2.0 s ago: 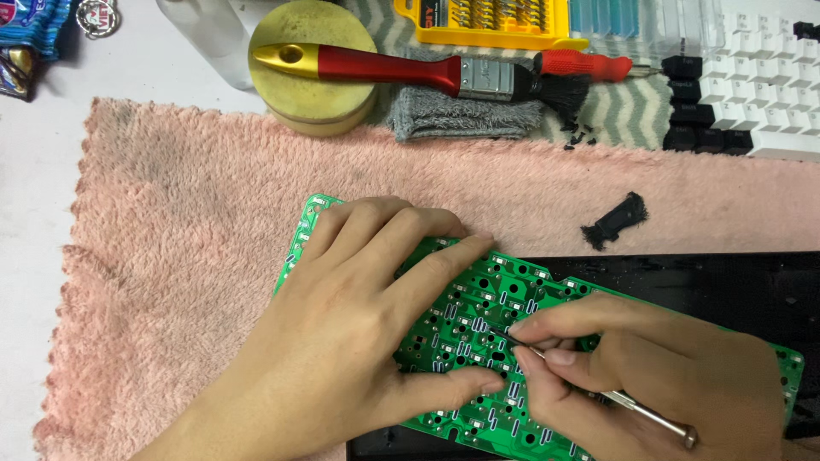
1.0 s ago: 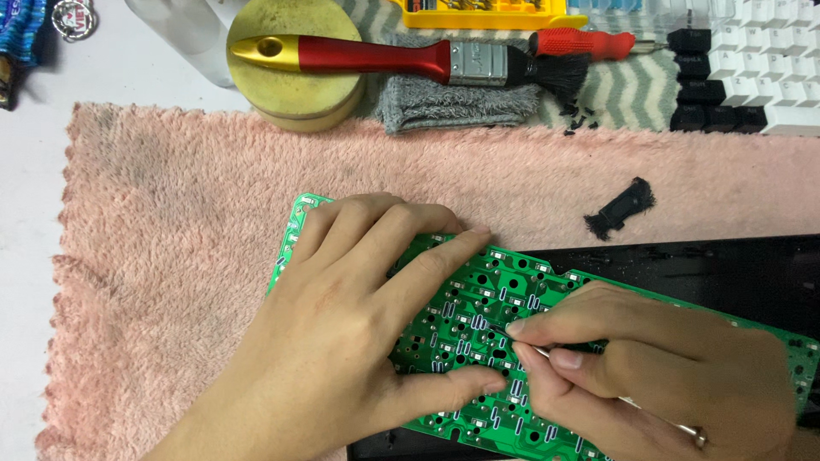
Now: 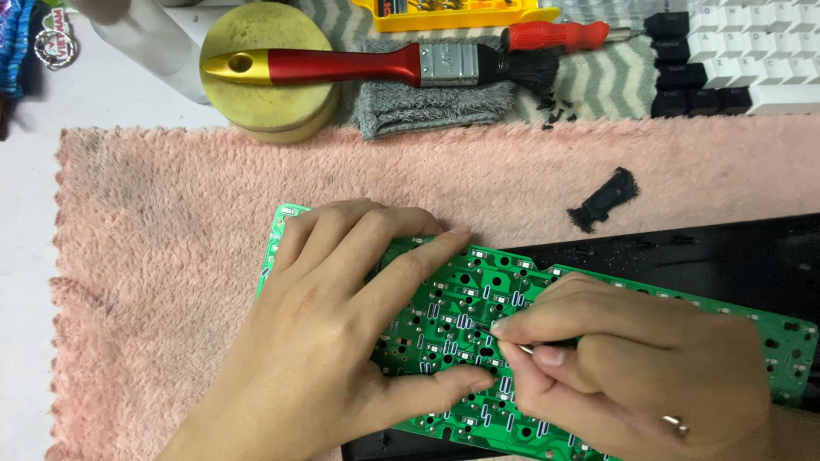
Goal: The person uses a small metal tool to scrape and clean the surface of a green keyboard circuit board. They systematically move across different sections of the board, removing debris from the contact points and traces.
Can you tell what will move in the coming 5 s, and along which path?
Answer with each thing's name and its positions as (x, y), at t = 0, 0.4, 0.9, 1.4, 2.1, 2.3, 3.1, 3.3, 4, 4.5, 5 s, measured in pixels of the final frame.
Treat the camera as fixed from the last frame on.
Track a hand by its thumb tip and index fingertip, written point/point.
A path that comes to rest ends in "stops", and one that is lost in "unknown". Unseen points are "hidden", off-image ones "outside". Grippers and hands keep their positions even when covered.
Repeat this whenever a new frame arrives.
small silver precision screwdriver: (579, 378) (581, 376) (584, 377) (580, 376) (603, 370) (603, 381) (600, 381) (598, 381) (598, 379) stops
green keyboard circuit board: (520, 348) (524, 350) (528, 349) (528, 350) (531, 358) (530, 363) (524, 371) (520, 369) (524, 361) (523, 364) (505, 380)
left hand: (497, 380)/(466, 235) (499, 381)/(473, 237) (500, 379)/(478, 237) (501, 381)/(475, 239) (497, 386)/(474, 241) (495, 388)/(468, 240) (491, 394)/(464, 246) (492, 395)/(464, 246) (497, 393)/(472, 244) (497, 392)/(468, 249) (476, 400)/(457, 252)
right hand: (512, 345)/(586, 388) (508, 347)/(593, 387) (513, 347)/(596, 390) (512, 339)/(599, 388) (522, 353)/(601, 392) (527, 355)/(611, 402) (530, 356)/(603, 402) (528, 357)/(609, 400) (528, 343)/(605, 393) (515, 359)/(581, 391) (546, 354)/(509, 337)

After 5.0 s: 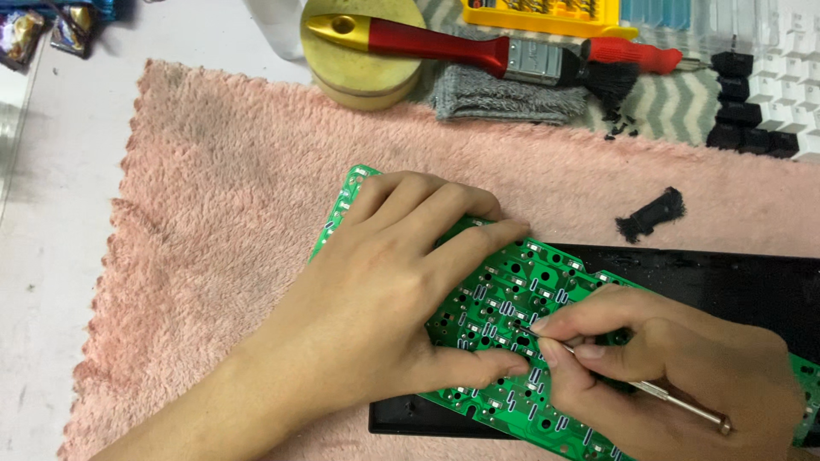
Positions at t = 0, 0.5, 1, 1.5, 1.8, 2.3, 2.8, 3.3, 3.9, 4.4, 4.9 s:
small silver precision screwdriver: (623, 376) (616, 376) (618, 378) (615, 373) (621, 374) (655, 340) (694, 291) (668, 398) (612, 406) (613, 398) (617, 399)
green keyboard circuit board: (559, 353) (563, 351) (566, 349) (567, 354) (567, 352) (598, 347) (607, 357) (608, 354) (594, 350) stops
left hand: (529, 368)/(523, 232) (532, 365)/(526, 235) (538, 368)/(528, 232) (537, 376)/(526, 232) (538, 371)/(531, 234) (546, 368)/(549, 228) (544, 371)/(551, 230) (546, 373)/(550, 232) (548, 364)/(548, 228) stops
right hand: (570, 352)/(537, 331) (560, 335)/(549, 357) (555, 337)/(600, 384) (550, 343)/(555, 373) (550, 345)/(611, 392) (580, 329)/(620, 313) (641, 293)/(622, 264) (575, 382)/(639, 390) (539, 350)/(641, 402) (540, 346)/(649, 391) (544, 350)/(658, 396)

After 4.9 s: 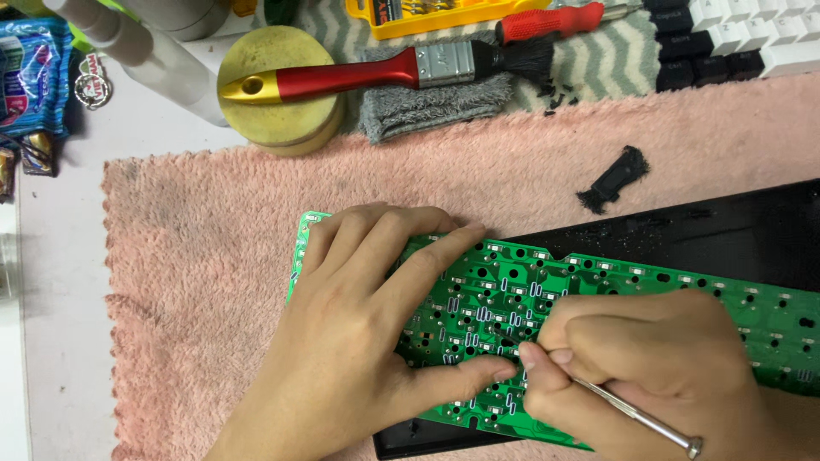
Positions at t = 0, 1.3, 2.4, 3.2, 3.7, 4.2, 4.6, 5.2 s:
small silver precision screwdriver: (597, 391) (595, 389) (601, 385) (606, 379) (618, 377) (803, 176) (740, 158) (753, 214)
green keyboard circuit board: (551, 344) (551, 344) (546, 344) (548, 344) (544, 353) (546, 375) (554, 377) (545, 416)
small black cloth scrap: (614, 179) (614, 179) (614, 179) (614, 179) (614, 179) (614, 179) (612, 178) (623, 226)
left hand: (515, 367)/(487, 230) (517, 367)/(489, 230) (514, 367)/(482, 230) (510, 372)/(478, 234) (510, 382)/(476, 238) (529, 427)/(490, 245) outside/(491, 277) outside/(471, 254)
right hand: (520, 351)/(636, 381) (517, 349)/(634, 371) (519, 353)/(625, 376) (524, 345)/(634, 363) (532, 346)/(622, 383) (772, 159)/(658, 192) (653, 194)/(752, 218) (637, 271)/(801, 316)

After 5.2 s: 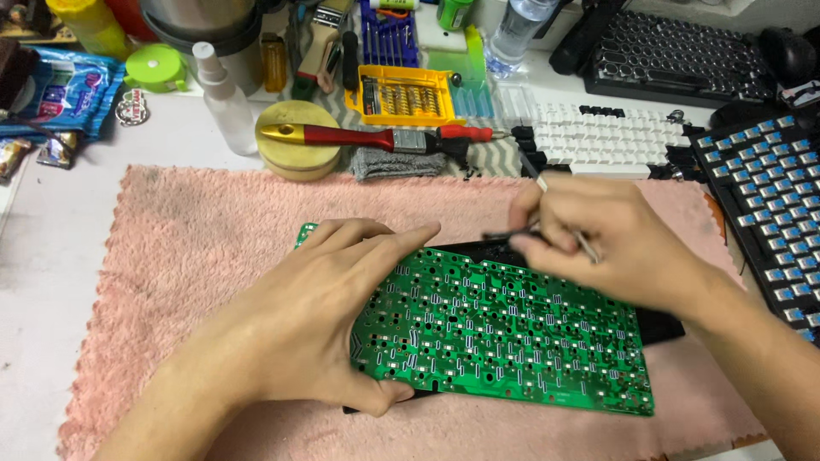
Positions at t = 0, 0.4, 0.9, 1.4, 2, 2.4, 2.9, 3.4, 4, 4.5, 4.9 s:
small silver precision screwdriver: (559, 209) (488, 289) (484, 302) (542, 220) (588, 198) (530, 277) (506, 313) (492, 332) (498, 313) (500, 304) (486, 305)
green keyboard circuit board: (474, 323) (474, 324) (473, 323) (467, 320) (475, 302) (469, 297) (462, 281) (447, 271) (447, 274) (457, 273) (454, 270)
small black cloth scrap: (510, 236) (454, 298) (453, 307) (490, 239) (492, 202) stops
left hand: (399, 399)/(433, 225) (401, 405)/(427, 222) (401, 407)/(425, 217) (396, 396)/(430, 226) (436, 330)/(432, 228) (434, 307)/(426, 230) (424, 295)/(419, 227) (413, 282)/(410, 235) (408, 267)/(408, 224) (415, 256)/(408, 212) (418, 248)/(405, 206)
right hand: (517, 248)/(581, 251) (460, 314)/(504, 319) (461, 324)/(509, 333) (496, 243)/(550, 269) (570, 184)/(529, 220) (502, 268)/(484, 261) (452, 312)/(497, 313) (456, 321)/(495, 319) (448, 321)/(501, 314) (445, 310)/(497, 304) (444, 302)/(486, 305)

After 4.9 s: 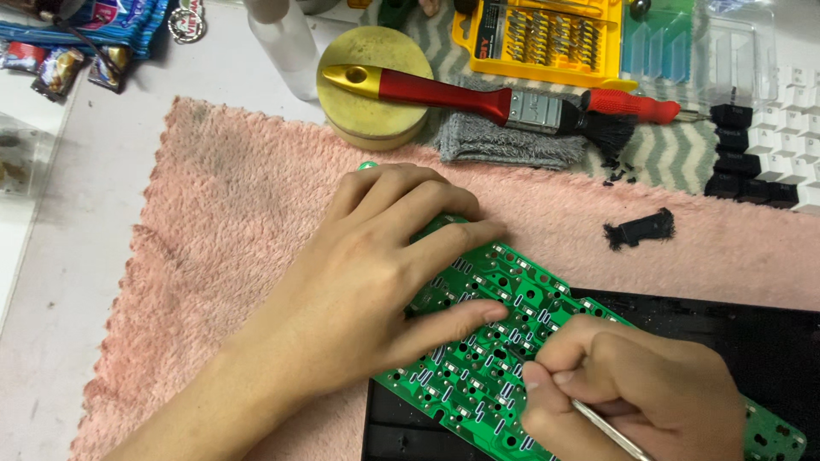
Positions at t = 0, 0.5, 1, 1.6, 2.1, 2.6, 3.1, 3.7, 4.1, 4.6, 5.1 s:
right hand: (524, 376)/(591, 417) (524, 362)/(594, 414) (520, 363)/(579, 416) (528, 364)/(576, 415) (532, 359)/(589, 417) (531, 366)/(588, 413) (532, 360)/(586, 413) (526, 358)/(581, 420) stops

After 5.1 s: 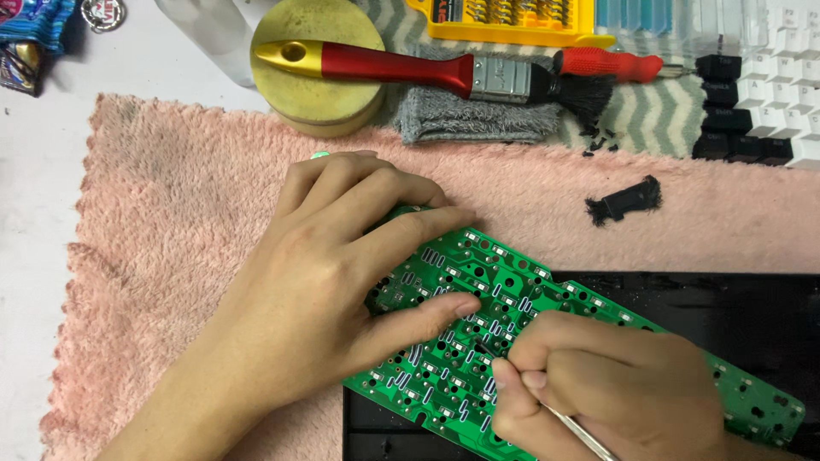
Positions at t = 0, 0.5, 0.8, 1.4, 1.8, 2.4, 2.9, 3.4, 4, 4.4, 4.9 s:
small silver precision screwdriver: (561, 416) (564, 415) (563, 415) (571, 418) (582, 434) (583, 428) (583, 427) (581, 428) (584, 430) (578, 423) (579, 423)
green keyboard circuit board: (536, 359) (538, 358) (540, 358) (536, 362) (526, 383) (529, 376) (539, 377) (555, 366) (555, 366) (551, 365) (548, 365)
left hand: (477, 306)/(475, 219) (477, 309)/(475, 219) (478, 308)/(473, 219) (476, 311)/(473, 224) (474, 325)/(468, 233) (478, 320)/(473, 231) stops
right hand: (504, 355)/(564, 411) (506, 356)/(568, 408) (503, 355)/(574, 410) (511, 355)/(571, 410) (497, 372)/(593, 427) (502, 365)/(597, 421) (502, 367)/(598, 417) (501, 363)/(592, 403) stops

